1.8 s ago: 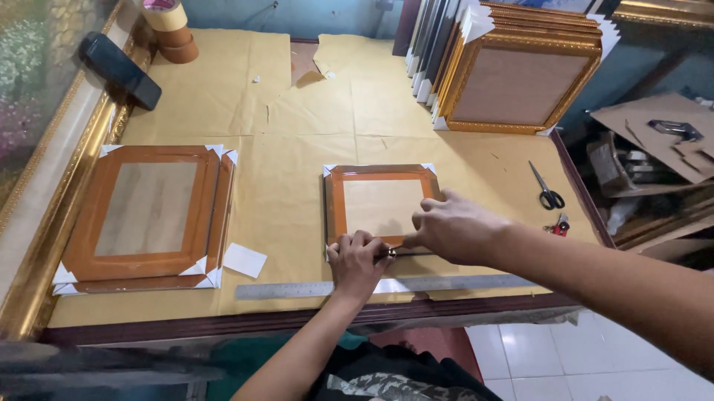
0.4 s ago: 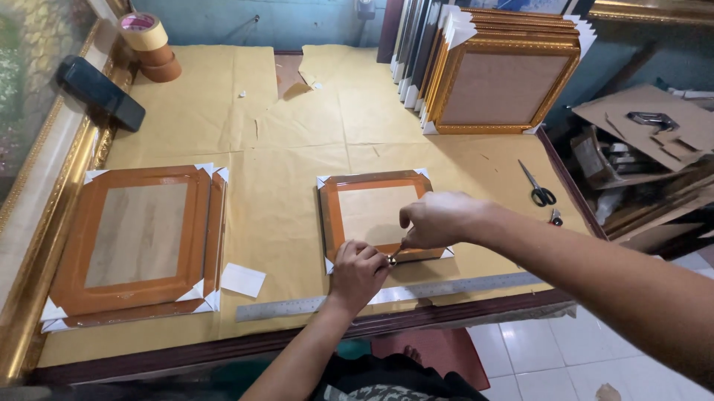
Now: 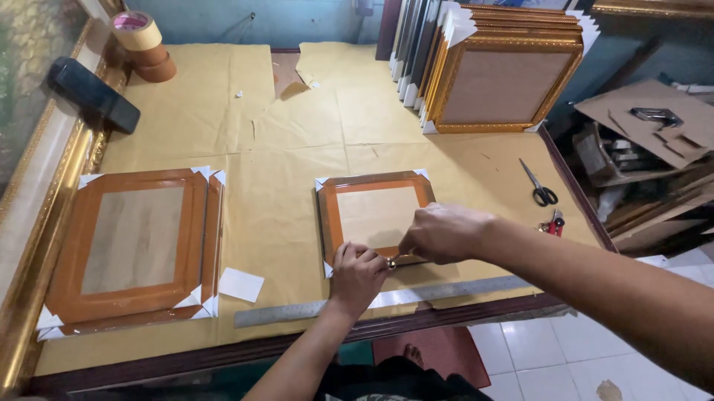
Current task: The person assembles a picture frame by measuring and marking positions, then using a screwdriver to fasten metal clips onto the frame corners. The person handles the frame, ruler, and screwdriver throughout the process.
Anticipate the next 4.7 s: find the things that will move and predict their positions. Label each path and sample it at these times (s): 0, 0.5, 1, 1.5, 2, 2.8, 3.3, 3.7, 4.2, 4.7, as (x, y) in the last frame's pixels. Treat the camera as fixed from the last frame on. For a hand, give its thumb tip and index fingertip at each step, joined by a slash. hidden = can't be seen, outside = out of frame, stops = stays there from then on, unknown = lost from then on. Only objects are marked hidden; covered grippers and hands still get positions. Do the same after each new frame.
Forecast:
right hand: (415, 250)/(408, 258) (438, 240)/(414, 247) (410, 250)/(412, 253) (407, 251)/(422, 249) (440, 241)/(413, 237) (418, 253)/(417, 262) (429, 255)/(407, 236) (411, 242)/(409, 245) (416, 255)/(431, 257) (422, 247)/(421, 261)

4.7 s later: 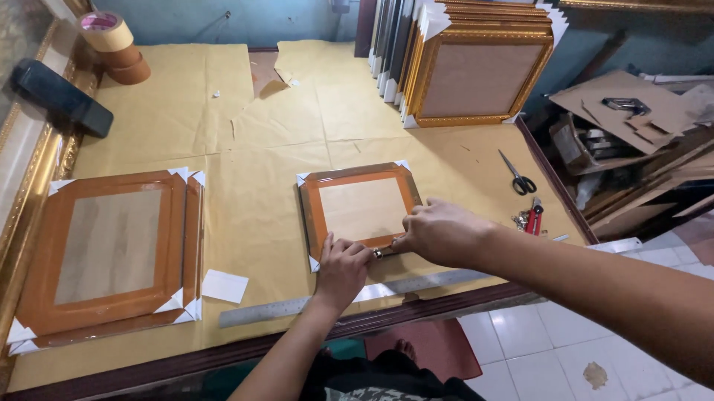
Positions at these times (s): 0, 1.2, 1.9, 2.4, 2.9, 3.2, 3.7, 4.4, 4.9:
small wooden picture frame with orange-taped back: (363, 212) (363, 212) (368, 211) (371, 210) (376, 197) (377, 191) (384, 194) stops
red-handled screwdriver: (398, 245) (421, 222) (383, 165) (404, 172) (426, 190) (428, 206) (436, 223) (535, 239) (543, 195)
left hand: (369, 259)/(370, 260) (379, 260)/(373, 258) (412, 268)/(388, 244) (412, 266)/(383, 245) (384, 237)/(354, 222) (367, 219)/(344, 206) (362, 215)/(348, 200) (364, 212)/(348, 197) (465, 211)/(457, 198)
right hand: (403, 238)/(403, 252) (441, 218)/(435, 235) (392, 175)/(391, 171) (409, 182)/(402, 175) (430, 199)/(424, 188) (431, 218)/(430, 203) (438, 238)/(437, 225) (528, 250)/(523, 246) (548, 206)/(542, 205)

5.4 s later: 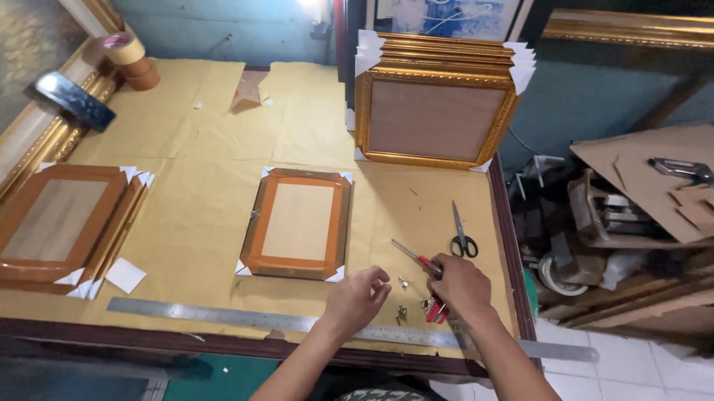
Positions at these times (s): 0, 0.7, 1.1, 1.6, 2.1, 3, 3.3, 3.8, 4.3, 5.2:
red-handled screwdriver: (423, 261) (430, 249) (418, 265) (392, 297) (389, 254) (314, 250) (296, 263) (276, 269) (279, 269) (267, 266)
small metal hanger clip: hidden hidden (403, 290) (357, 285) (367, 278) (294, 266) (272, 254) (275, 267) stops
left hand: (388, 286)/(386, 281) (413, 293)/(410, 279) (406, 300)/(396, 297) (364, 288)/(366, 289) (367, 276)/(364, 278) (298, 268)/(297, 267) (269, 258)/(271, 254) (269, 267)/(277, 264) stops
right hand: (433, 280)/(431, 271) (423, 274)/(428, 269) (410, 294)/(415, 289) (397, 313)/(408, 314) (369, 274)/(378, 276) (293, 261)/(298, 269) (300, 285)/(311, 253) (286, 282)/(286, 265) (284, 281)/(285, 265) (269, 278)/(275, 264)

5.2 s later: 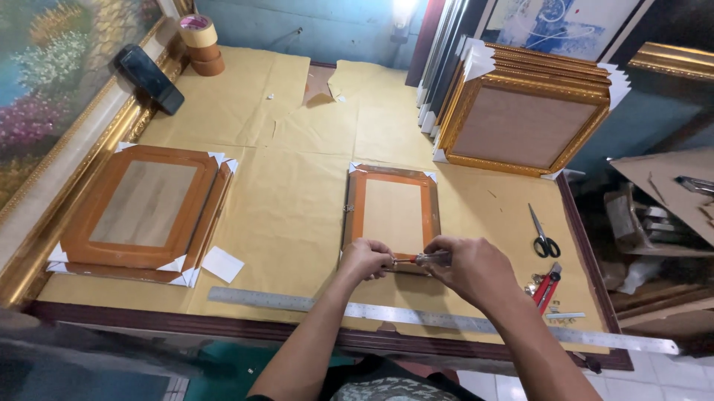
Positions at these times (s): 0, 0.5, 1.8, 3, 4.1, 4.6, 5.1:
left hand: (388, 265)/(393, 261) (388, 263)/(393, 262) (394, 296)/(396, 272) (398, 302)/(399, 274) stops
right hand: (431, 269)/(427, 256) (431, 251)/(422, 243) (439, 237)/(435, 247) (426, 260)/(413, 261) (424, 253)/(408, 257) (433, 246)/(404, 236) (423, 245)/(431, 231)

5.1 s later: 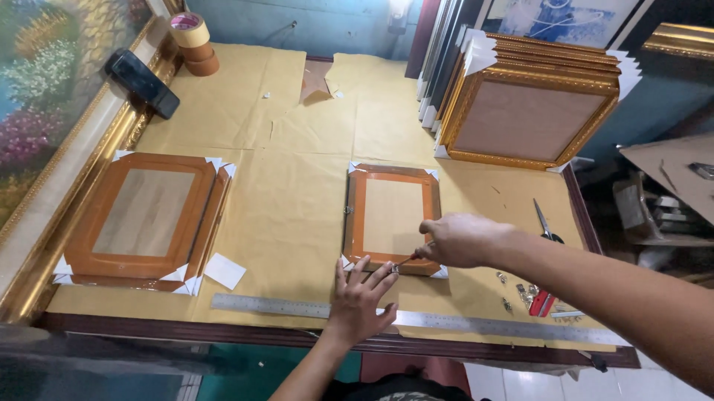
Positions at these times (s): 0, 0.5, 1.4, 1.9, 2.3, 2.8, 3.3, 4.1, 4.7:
red-handled screwdriver: (416, 255) (408, 262) (410, 268) (412, 270) (414, 256) (406, 261) (408, 263) (410, 259) (402, 259)
left hand: (395, 303)/(398, 275) (396, 305)/(397, 276) (398, 310)/(397, 276) (393, 313)/(395, 278) (391, 315)/(396, 277) (395, 314)/(394, 272) (392, 316)/(395, 278) stops
right hand: (417, 250)/(426, 234) (409, 259)/(421, 259) (407, 275)/(416, 274) (424, 283)/(422, 280) (423, 260)/(413, 238) (402, 258)/(410, 259) (412, 257)/(408, 260) (414, 250)/(415, 248) (405, 249)/(405, 257)

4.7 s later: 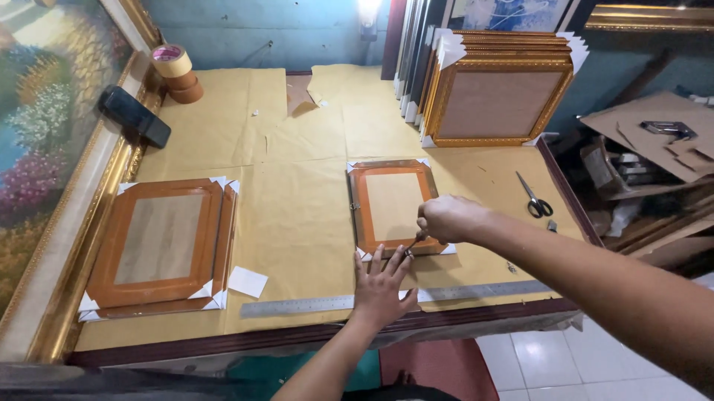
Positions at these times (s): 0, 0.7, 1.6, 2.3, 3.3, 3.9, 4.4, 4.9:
red-handled screwdriver: (419, 236) (425, 238) (423, 246) (425, 244) (429, 244) (429, 241) stops
right hand: (421, 226)/(422, 234) (427, 236)/(422, 214) (430, 251)/(430, 255) (428, 241)/(428, 244) (440, 249)/(440, 253) (441, 246)/(433, 251) (441, 247)/(439, 251) (456, 242)/(437, 234)

